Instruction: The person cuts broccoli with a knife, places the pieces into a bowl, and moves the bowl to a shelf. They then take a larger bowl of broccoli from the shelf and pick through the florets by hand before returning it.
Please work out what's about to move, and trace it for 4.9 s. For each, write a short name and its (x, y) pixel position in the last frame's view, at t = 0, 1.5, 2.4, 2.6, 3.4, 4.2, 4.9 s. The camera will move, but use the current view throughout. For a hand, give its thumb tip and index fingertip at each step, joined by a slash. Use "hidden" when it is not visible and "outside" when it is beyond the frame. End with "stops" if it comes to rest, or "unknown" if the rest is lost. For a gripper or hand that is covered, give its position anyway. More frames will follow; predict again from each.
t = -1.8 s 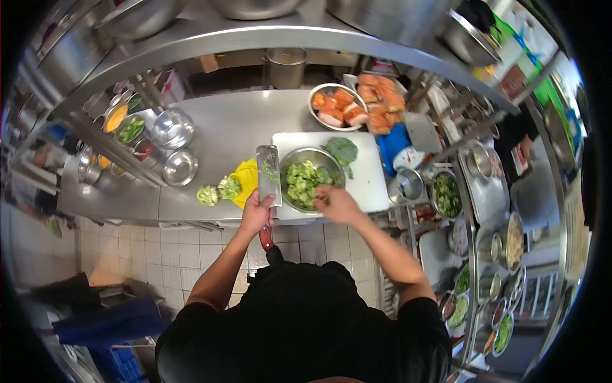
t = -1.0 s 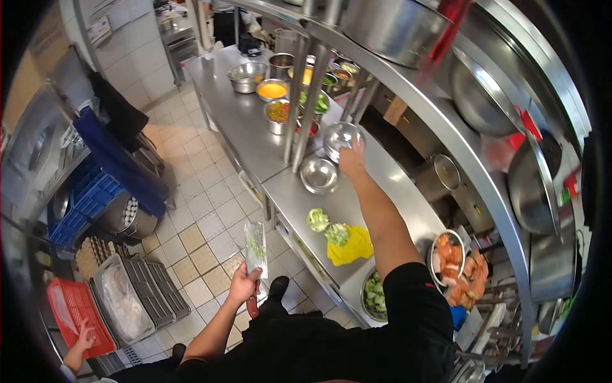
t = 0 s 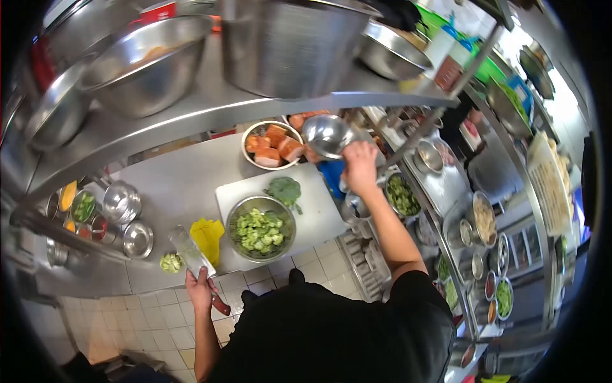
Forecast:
cleaver with red handle: (194, 257) (251, 225) (255, 221) (257, 221) (256, 222) (248, 224) (236, 234)
small steel bowl: (328, 136) (359, 142) stops
broccoli floret: hidden (267, 207) (266, 207) (266, 207) (257, 214) hidden hidden
left hand: (203, 268)/(202, 266) (257, 243)/(252, 246) (257, 242)/(248, 243) (257, 242)/(249, 243) (260, 237)/(252, 237) (252, 238)/(248, 235) (241, 248)/(240, 246)
right hand: (349, 167)/(345, 154) (272, 190)/(261, 195) (271, 183)/(263, 195) (271, 181)/(260, 195) (260, 185)/(251, 203) (264, 217)/(264, 203) (353, 131)/(359, 132)

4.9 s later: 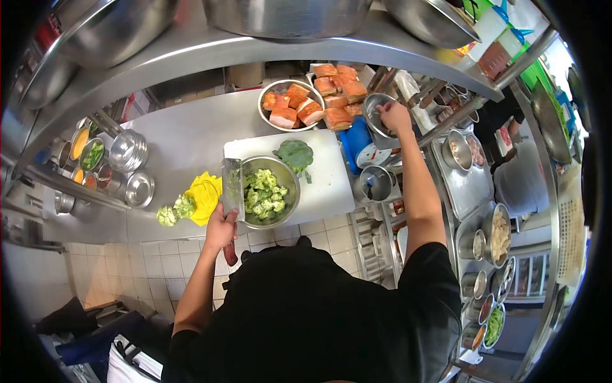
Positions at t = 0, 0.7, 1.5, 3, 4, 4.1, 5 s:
cleaver with red handle: (232, 194) (221, 195) (220, 188) (322, 211) (296, 240) (294, 244) (277, 247)
steel mesh colander: (264, 192) (264, 192) (267, 197) hidden hidden (433, 218) (272, 195)
left hand: (235, 210)/(235, 207) (228, 210)/(226, 208) (223, 206)/(224, 205) (327, 228)/(323, 225) (300, 260)/(296, 254) (298, 264)/(293, 258) (284, 264)/(281, 260)
right hand: (380, 103)/(387, 105) (273, 198)/(263, 177) (293, 213)/(293, 209) (438, 200)/(437, 200) (443, 214)/(443, 212) (434, 227)/(435, 224) (337, 218)/(332, 214)

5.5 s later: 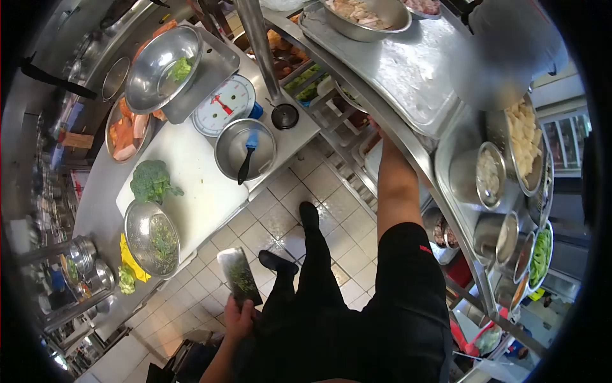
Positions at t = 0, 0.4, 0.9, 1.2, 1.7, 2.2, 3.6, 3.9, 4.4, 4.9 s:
cleaver with red handle: (240, 281) (233, 277) (218, 284) (220, 280) (224, 266) (223, 251) (332, 140) (336, 131) (341, 120) (338, 115)
large steel bowl of broccoli florets: (354, 94) (344, 104) (329, 101) stops
broccoli floret: hidden hidden hidden hidden hidden hidden (348, 139) (345, 131) (345, 120) (348, 119)
left hand: (249, 300)/(246, 296) (244, 296)/(241, 292) (228, 303)/(224, 297) (231, 300)/(227, 295) (238, 287)/(236, 283) (235, 271)/(232, 264) (332, 160)/(322, 159) (333, 152)/(326, 149) (340, 137)/(333, 136) (348, 131)/(339, 126)
right hand: (384, 106)/(379, 108) (335, 127)/(333, 128) (357, 138)/(370, 133) (360, 129)/(370, 123) (361, 138)/(366, 132) (358, 132)/(362, 120) (358, 123)/(348, 126) (353, 115)/(345, 116) (348, 98)/(338, 104) (346, 100)/(342, 104)

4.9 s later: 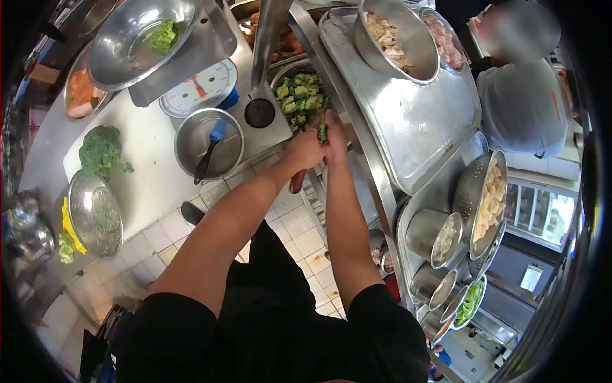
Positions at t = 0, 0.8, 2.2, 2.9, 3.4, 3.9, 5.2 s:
cleaver with red handle: (316, 126) (288, 190) (279, 210) (269, 212) stops
broccoli floret: (323, 131) (242, 101) hidden hidden hidden hidden hidden
left hand: (321, 146)/(312, 138) (286, 201)/(278, 199) (275, 224)/(271, 223) (265, 228)/(261, 227) stops
right hand: (328, 112)/(322, 113) (240, 121)/(229, 100) (341, 117)/(344, 113) (346, 133)/(346, 122) (346, 131)/(345, 123) (332, 136)/(338, 122) (323, 113)/(325, 107)

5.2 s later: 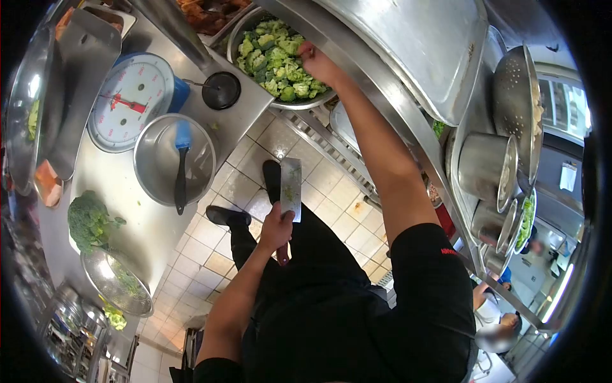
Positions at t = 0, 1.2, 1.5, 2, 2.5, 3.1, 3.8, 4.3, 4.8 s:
cleaver with red handle: (291, 193) (290, 194) (289, 194) (289, 196) (285, 196) (285, 192) (290, 170) (304, 97) (305, 91)
broccoli floret: hidden hidden hidden hidden hidden (308, 68) (320, 79) (316, 85) (315, 86)
left hand: (293, 213)/(287, 211) (292, 212)/(285, 214) (292, 214)/(286, 213) (292, 216)/(288, 214) (287, 216)/(282, 214) (287, 212)/(282, 210) (291, 195)/(282, 193) (298, 131)/(288, 126) (302, 123)/(292, 119)
right hand: (300, 57)/(299, 49) (308, 71)/(312, 66) (306, 74)/(308, 73) (309, 72)/(315, 74) (322, 69)/(327, 65) (322, 61)/(325, 64) (321, 90)/(317, 74) (313, 94)/(314, 83) (314, 92)/(316, 83)

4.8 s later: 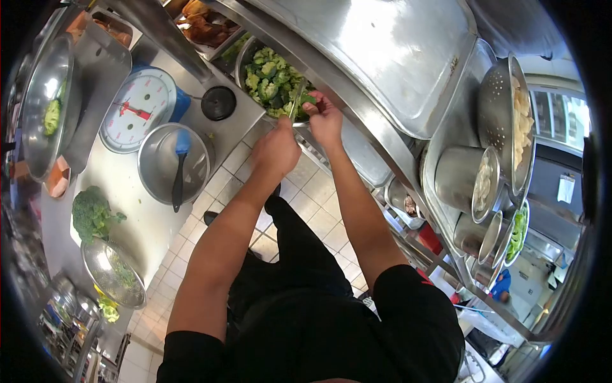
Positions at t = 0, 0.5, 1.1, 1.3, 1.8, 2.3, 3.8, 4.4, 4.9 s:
cleaver with red handle: (295, 105) (293, 98) (276, 160) (266, 159) (184, 241) (109, 332) (93, 324) (91, 320) (93, 319)
broccoli head: (93, 213) (93, 213) (93, 213) (93, 213) (93, 213) (93, 213) (92, 208) (68, 205) (95, 293)
broccoli floret: (308, 101) (310, 103) (304, 132) (296, 138) (224, 155) hidden hidden hidden hidden
left hand: (291, 135)/(283, 131) (295, 128)/(286, 120) (283, 190)/(272, 190) (273, 203)/(259, 201) (216, 271)/(208, 254) (131, 341)/(123, 331) (105, 331)/(104, 326) (104, 330)/(103, 324) (111, 335)/(110, 335)
right hand: (306, 106)/(309, 97) (324, 94)/(318, 95) (322, 127)/(314, 134) (313, 132)/(306, 135) (249, 157)/(245, 128) unknown

